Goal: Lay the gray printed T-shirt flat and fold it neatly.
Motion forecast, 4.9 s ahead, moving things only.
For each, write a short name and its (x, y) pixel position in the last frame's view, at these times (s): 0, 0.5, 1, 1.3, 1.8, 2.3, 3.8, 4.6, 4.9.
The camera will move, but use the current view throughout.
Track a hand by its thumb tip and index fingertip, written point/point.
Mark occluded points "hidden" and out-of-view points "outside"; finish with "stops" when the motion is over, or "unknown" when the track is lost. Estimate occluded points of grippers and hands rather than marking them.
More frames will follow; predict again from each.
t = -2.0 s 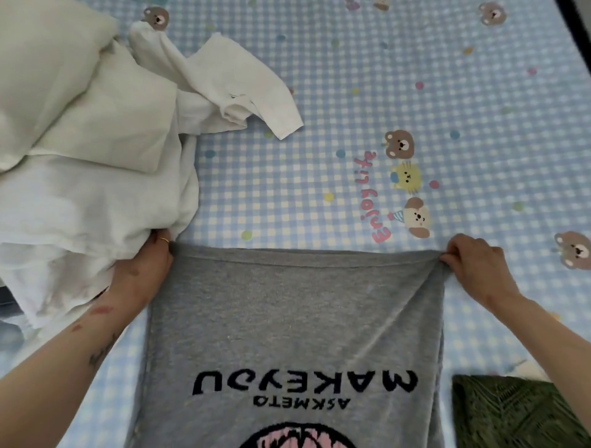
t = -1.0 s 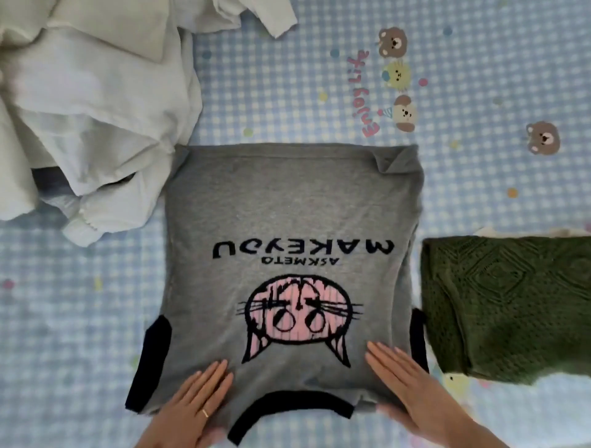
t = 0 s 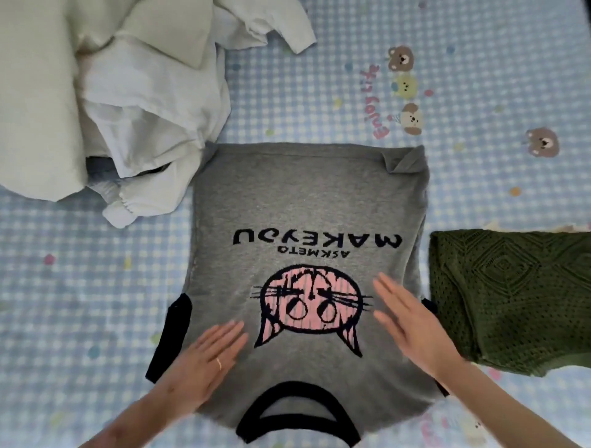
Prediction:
gray printed T-shirt: (307, 272) (311, 251) (310, 239) (308, 283) (308, 332) (305, 350) (368, 355) (357, 323) (353, 321)
left hand: (233, 361)/(246, 333) (219, 152)/(237, 126) (192, 185)/(205, 173) (174, 282)/(187, 283) (148, 391)/(165, 377) (169, 384)/(166, 370) outside/(449, 421) (272, 299)/(265, 287) (329, 335)/(290, 344)
right hand: (376, 311)/(374, 280) (399, 166)/(392, 142) (418, 174)/(413, 167) (439, 292)/(420, 273) (462, 391)/(447, 380) (410, 389)/(406, 367) (435, 285)/(418, 291) (405, 286)/(413, 287) (379, 273)/(393, 271)

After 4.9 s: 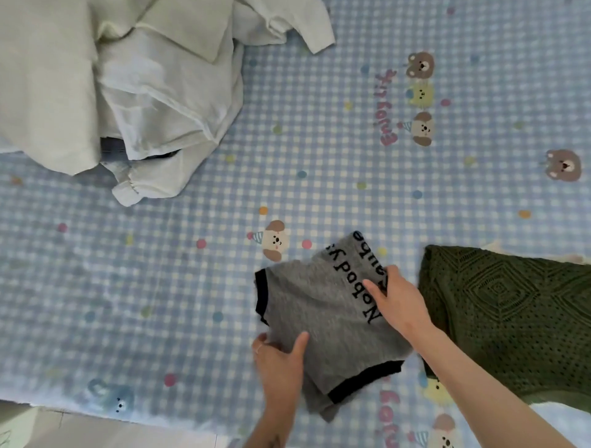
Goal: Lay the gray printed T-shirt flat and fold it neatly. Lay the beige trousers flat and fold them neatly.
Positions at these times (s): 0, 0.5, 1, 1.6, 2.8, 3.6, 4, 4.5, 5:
gray printed T-shirt: (332, 323) (391, 328) outside (589, 337) hidden hidden (568, 298) stops
beige trousers: (51, 69) (51, 69) (51, 69) (51, 69) (51, 69) outside hidden hidden hidden
left hand: (306, 333)/(269, 336) (341, 323)/(306, 293) (508, 324)/(451, 284) (514, 353)/(486, 309) (31, 111)/outside outside unknown
right hand: (365, 279)/(380, 279) (433, 295)/(427, 272) outside (566, 328)/(574, 301) (79, 44)/outside (145, 159)/(144, 134) unknown

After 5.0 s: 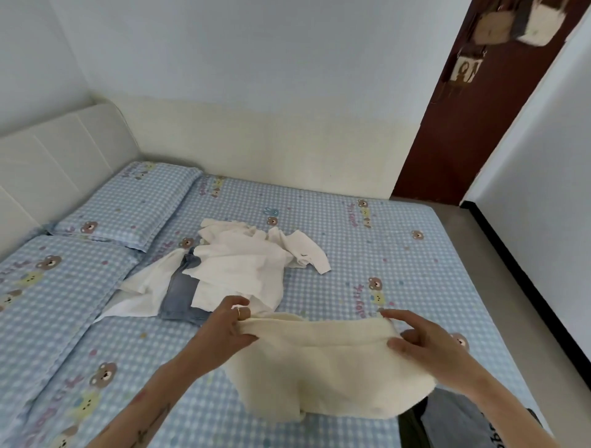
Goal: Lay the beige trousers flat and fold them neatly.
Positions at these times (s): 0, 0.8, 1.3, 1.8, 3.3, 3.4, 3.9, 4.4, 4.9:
beige trousers: (323, 369) (324, 346) (330, 308) (323, 312) (397, 293) (406, 296) (308, 381) outside (269, 442)
left hand: (258, 335)/(248, 326) (251, 315)/(256, 289) (338, 246)/(326, 226) (355, 238)/(364, 209) (549, 210)/(527, 213) (544, 207)/(522, 210) (230, 331)/(230, 334) (119, 391)/(116, 400) (104, 411)/(103, 416)
right hand: (387, 342)/(378, 318) (419, 309)/(424, 289) (359, 234)/(360, 233) (344, 220)/(350, 214) outside/(570, 160) outside/(559, 146) (242, 268)/(253, 284) (134, 345)/(137, 353) (121, 371)/(123, 376)

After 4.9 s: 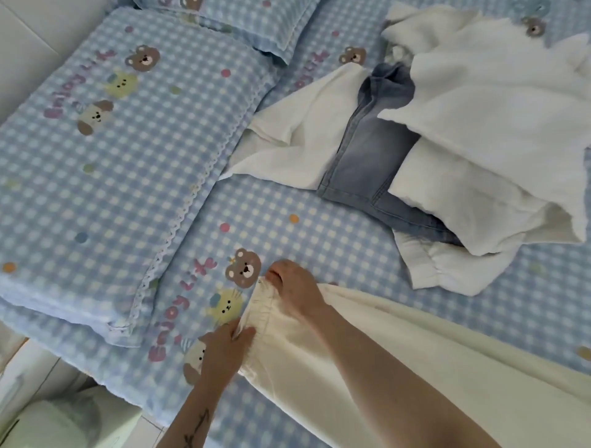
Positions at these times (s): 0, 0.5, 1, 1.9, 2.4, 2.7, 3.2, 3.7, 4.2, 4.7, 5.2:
beige trousers: (434, 383) (462, 412) (518, 416) outside (507, 408) (482, 395) (463, 394) outside outside outside (559, 440)
left hand: (251, 327)/(252, 336) (366, 340)/(373, 321) (441, 314)/(426, 312) (515, 402)/(482, 354) (318, 333)/(286, 303) (287, 325)/(274, 296) (268, 349)/(252, 330) (436, 417)/(463, 383) (450, 414)/(414, 372) (461, 376)/(456, 335) outside
right hand: (268, 273)/(270, 279) (515, 403)/(519, 384) outside outside (537, 392)/(535, 364) (383, 354)/(383, 322) (347, 374)/(363, 339) (432, 366)/(446, 351) (547, 417)/(544, 408) (508, 398)/(518, 367) outside

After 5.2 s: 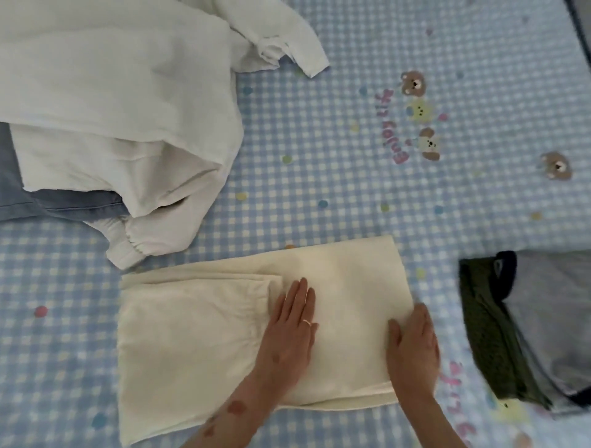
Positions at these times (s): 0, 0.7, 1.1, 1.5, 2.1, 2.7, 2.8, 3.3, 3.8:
beige trousers: (272, 333) (334, 331) (218, 339) (180, 350) (232, 344) outside outside outside (565, 302)
left hand: (313, 326)/(309, 297) (359, 249)/(370, 244) (167, 276)/(181, 264) (169, 342)/(138, 300) (196, 336)/(160, 294) (573, 310)/(547, 270) (576, 315)/(548, 275) (547, 325)/(528, 279) (321, 335)/(302, 302)
right hand: (395, 323)/(424, 308) (393, 355)/(423, 322) (159, 431)/(160, 377) (215, 330)/(226, 301) (299, 306)/(308, 273) outside outside outside (393, 301)/(395, 270)

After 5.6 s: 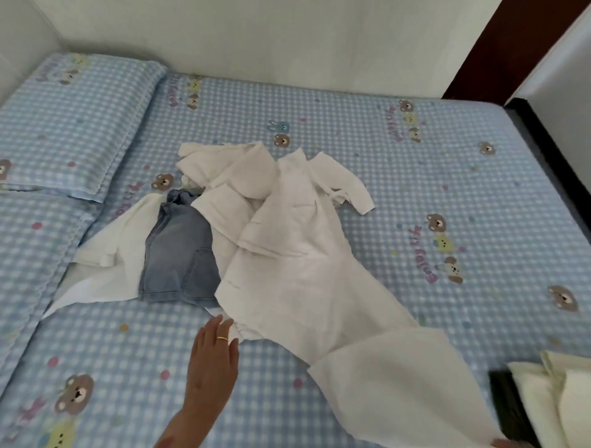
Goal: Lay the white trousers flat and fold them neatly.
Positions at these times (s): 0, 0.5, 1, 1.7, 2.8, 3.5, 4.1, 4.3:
white trousers: (332, 309) (362, 320) (343, 310) (375, 335) (556, 401) outside hidden hidden
left hand: (233, 341)/(227, 329) (269, 328)/(258, 302) (273, 310)/(270, 304) (308, 356)/(338, 340) (361, 397)/(357, 395) unknown
right hand: (569, 406)/(537, 375) (488, 409)/(482, 404) (410, 357)/(408, 332) (335, 348)/(334, 332) unknown

